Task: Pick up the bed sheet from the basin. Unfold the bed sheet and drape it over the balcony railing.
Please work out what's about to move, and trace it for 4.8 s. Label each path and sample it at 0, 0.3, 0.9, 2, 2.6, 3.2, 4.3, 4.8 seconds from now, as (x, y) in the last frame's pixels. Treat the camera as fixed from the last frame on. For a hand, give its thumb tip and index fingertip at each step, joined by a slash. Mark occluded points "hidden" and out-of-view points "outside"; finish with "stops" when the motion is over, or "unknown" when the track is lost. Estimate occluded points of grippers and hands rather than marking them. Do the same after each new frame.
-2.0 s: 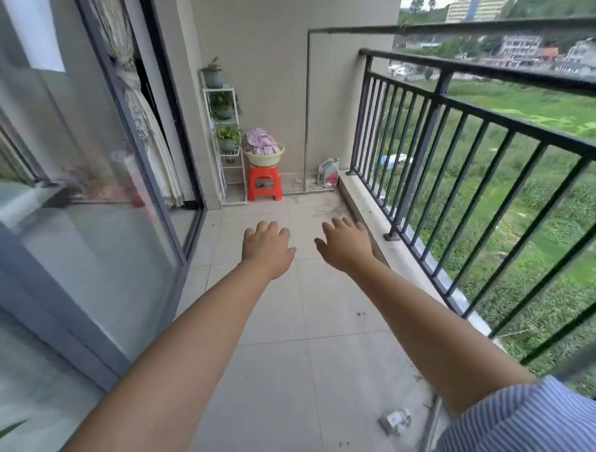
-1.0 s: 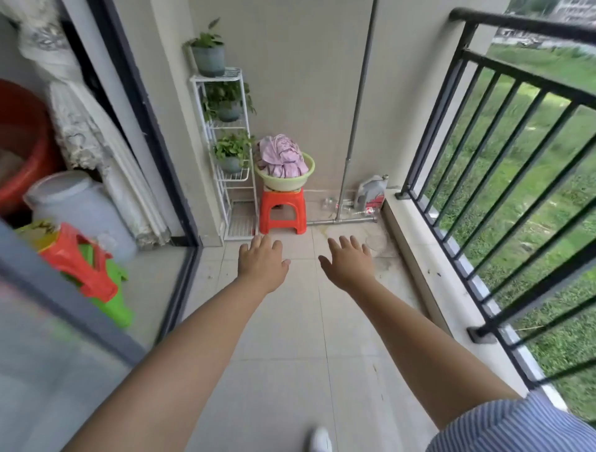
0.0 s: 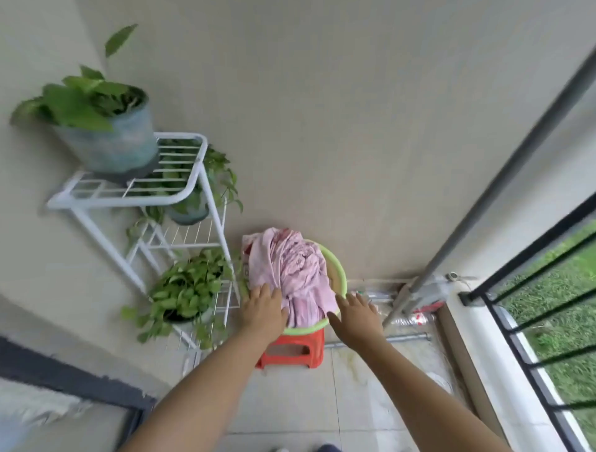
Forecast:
pink patterned bed sheet: (292, 274) (292, 274) (284, 268) (286, 278) (286, 273) (286, 268) outside outside
left hand: (286, 303)/(277, 287) (276, 259)/(268, 254) (272, 251)/(265, 249) (280, 290)/(279, 290) (277, 275)/(278, 273) (276, 257)/(274, 257) unknown
right hand: (330, 310)/(336, 292) (307, 261)/(312, 256) (298, 257)/(294, 259) (301, 298)/(307, 278) (301, 296)/(297, 299) (287, 293)/(284, 303) unknown

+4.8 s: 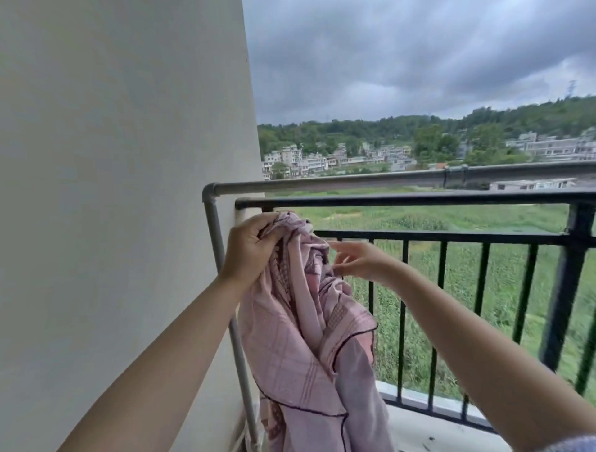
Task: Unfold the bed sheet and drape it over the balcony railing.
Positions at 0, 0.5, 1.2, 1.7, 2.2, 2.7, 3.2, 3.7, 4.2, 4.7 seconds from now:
pink patterned bed sheet: (309, 340) (292, 343) (292, 372) (283, 372) (244, 388) (264, 381) (255, 415) (286, 402) (297, 364) (285, 318)
left hand: (282, 223)/(280, 209) (274, 298)/(270, 266) (245, 241)/(255, 233) (273, 273)/(269, 289) (209, 268)/(224, 249) (237, 267)/(242, 278) (212, 287)/(218, 281) (212, 267)/(231, 274) (265, 323)/(268, 293) (255, 193)/(265, 182)
right hand: (328, 272)/(322, 253) (314, 249)/(311, 257) (351, 382)/(351, 385) (291, 222)/(280, 218) (289, 363)/(285, 374) (270, 225)/(259, 222) (320, 317)/(321, 332) (296, 331)/(298, 326) (318, 223)/(310, 229) (306, 295)/(311, 284)

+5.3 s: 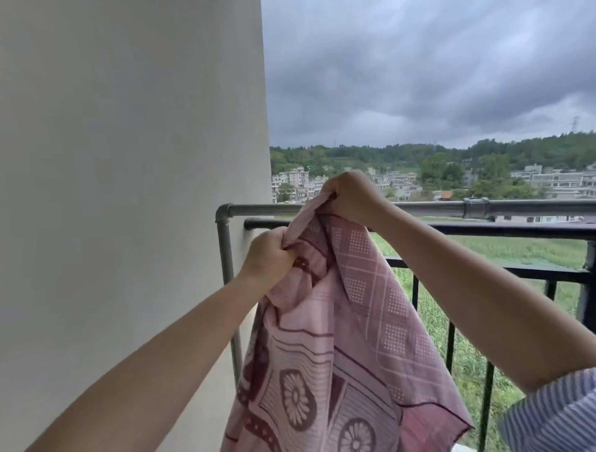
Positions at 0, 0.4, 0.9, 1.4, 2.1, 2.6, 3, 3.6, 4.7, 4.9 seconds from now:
pink patterned bed sheet: (335, 349) (310, 377) (264, 375) (245, 417) (245, 419) (296, 386) (311, 379) (270, 389) (268, 425) (302, 400)
left hand: (304, 245)/(301, 252) (276, 249)/(288, 250) (227, 262)/(237, 258) (194, 304)/(201, 312) (228, 287)/(235, 283) (310, 317)/(311, 295) (291, 253)/(299, 260) (197, 291)/(192, 297) (225, 326)/(221, 331) (288, 332)/(291, 290)
right hand: (318, 201)/(317, 195) (339, 357)/(336, 348) (281, 287)/(284, 258) (306, 344)/(312, 350) (269, 411)/(267, 423) (320, 248)/(308, 246) (344, 358)/(363, 316) (334, 327)/(334, 337) (341, 294)/(345, 302) (313, 263)/(319, 267)

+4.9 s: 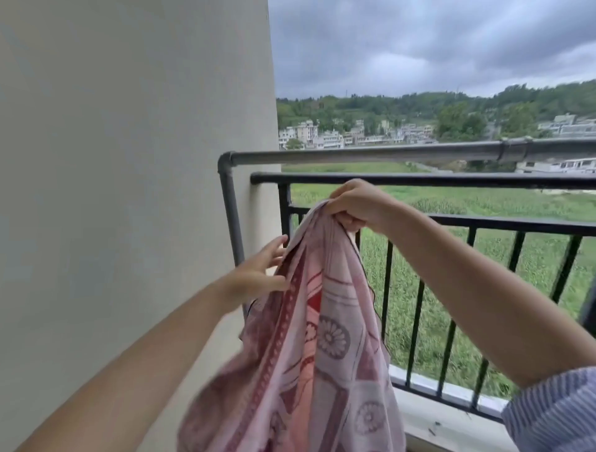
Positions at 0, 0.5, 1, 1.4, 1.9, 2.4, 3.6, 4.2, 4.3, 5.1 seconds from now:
pink patterned bed sheet: (312, 349) (282, 331) (311, 223) (307, 159) (322, 212) (283, 219) (299, 214) (312, 217) (331, 222) (436, 218)
left hand: (297, 284)/(300, 243) (263, 225)/(289, 223) (227, 126)/(236, 123) (228, 74)/(222, 51) (288, 151)/(289, 141) (261, 145)/(261, 159) (321, 141)/(317, 153) (341, 146)/(337, 135) (355, 145)/(352, 119) (482, 127)/(471, 131)
right hand: (324, 213)/(331, 217) (298, 313)/(301, 318) (376, 85)/(358, 83) (326, 74)/outside (341, 163)/(344, 169) (321, 177)/(356, 160) (346, 127)/(352, 129) (420, 191)/(412, 204) (476, 140)/(462, 155) (545, 135)/(547, 137)

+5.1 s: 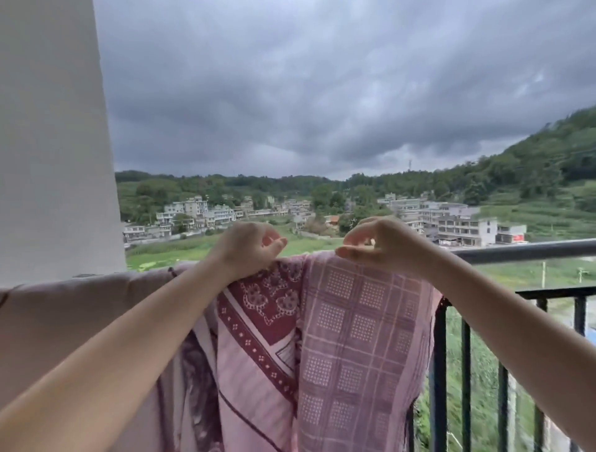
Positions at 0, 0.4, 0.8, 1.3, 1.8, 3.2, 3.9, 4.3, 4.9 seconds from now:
pink patterned bed sheet: (251, 359) (242, 371) (270, 385) (331, 318) (360, 363) (502, 332) (584, 306) (542, 313) outside
left hand: (286, 241)/(281, 243) (260, 309)/(256, 275) (269, 226)/(266, 221) (332, 245)/(317, 226) (419, 273)/(420, 258) (572, 251)/(550, 245) outside/(578, 192) (563, 227)/(542, 231) outside
right hand: (336, 254)/(343, 251) (303, 348)/(341, 323) (464, 238)/(446, 243) (389, 219)/(382, 198) (483, 320)/(503, 308) outside outside outside/(579, 217) outside

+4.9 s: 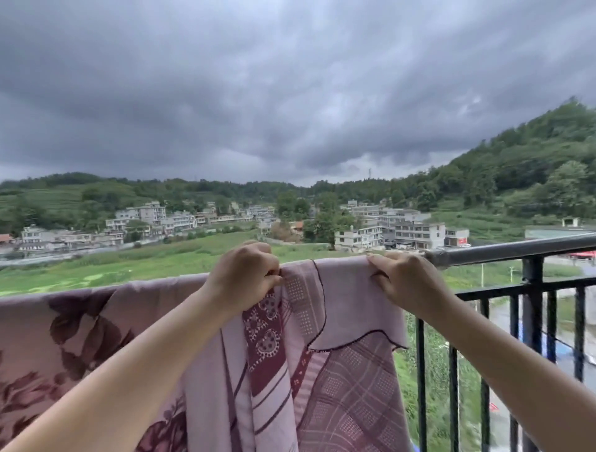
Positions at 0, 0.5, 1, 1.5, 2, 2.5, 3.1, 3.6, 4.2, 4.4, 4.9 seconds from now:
pink patterned bed sheet: (228, 363) (270, 327) (264, 335) (287, 362) (359, 289) (394, 326) (446, 314) (448, 276) (500, 318) (502, 325) (508, 253)
left hand: (286, 272)/(274, 269) (262, 216)/(267, 221) (279, 250)/(264, 253) (330, 265)/(327, 270) (376, 166)/(376, 166) (452, 235)/(433, 243) (489, 210)/(474, 216) (504, 207)/(488, 204) (539, 270)/(539, 246) (533, 265)/(541, 251) (535, 166)/(524, 164)
right hand: (375, 280)/(372, 261) (384, 199)/(379, 203) (336, 229)/(347, 240) (387, 267)/(387, 262) (437, 167)/(436, 165) (501, 247)/(482, 245) (529, 207)/(545, 222) (509, 197)/(502, 199) outside/(575, 225) outside/(579, 229) (578, 162)/(565, 164)

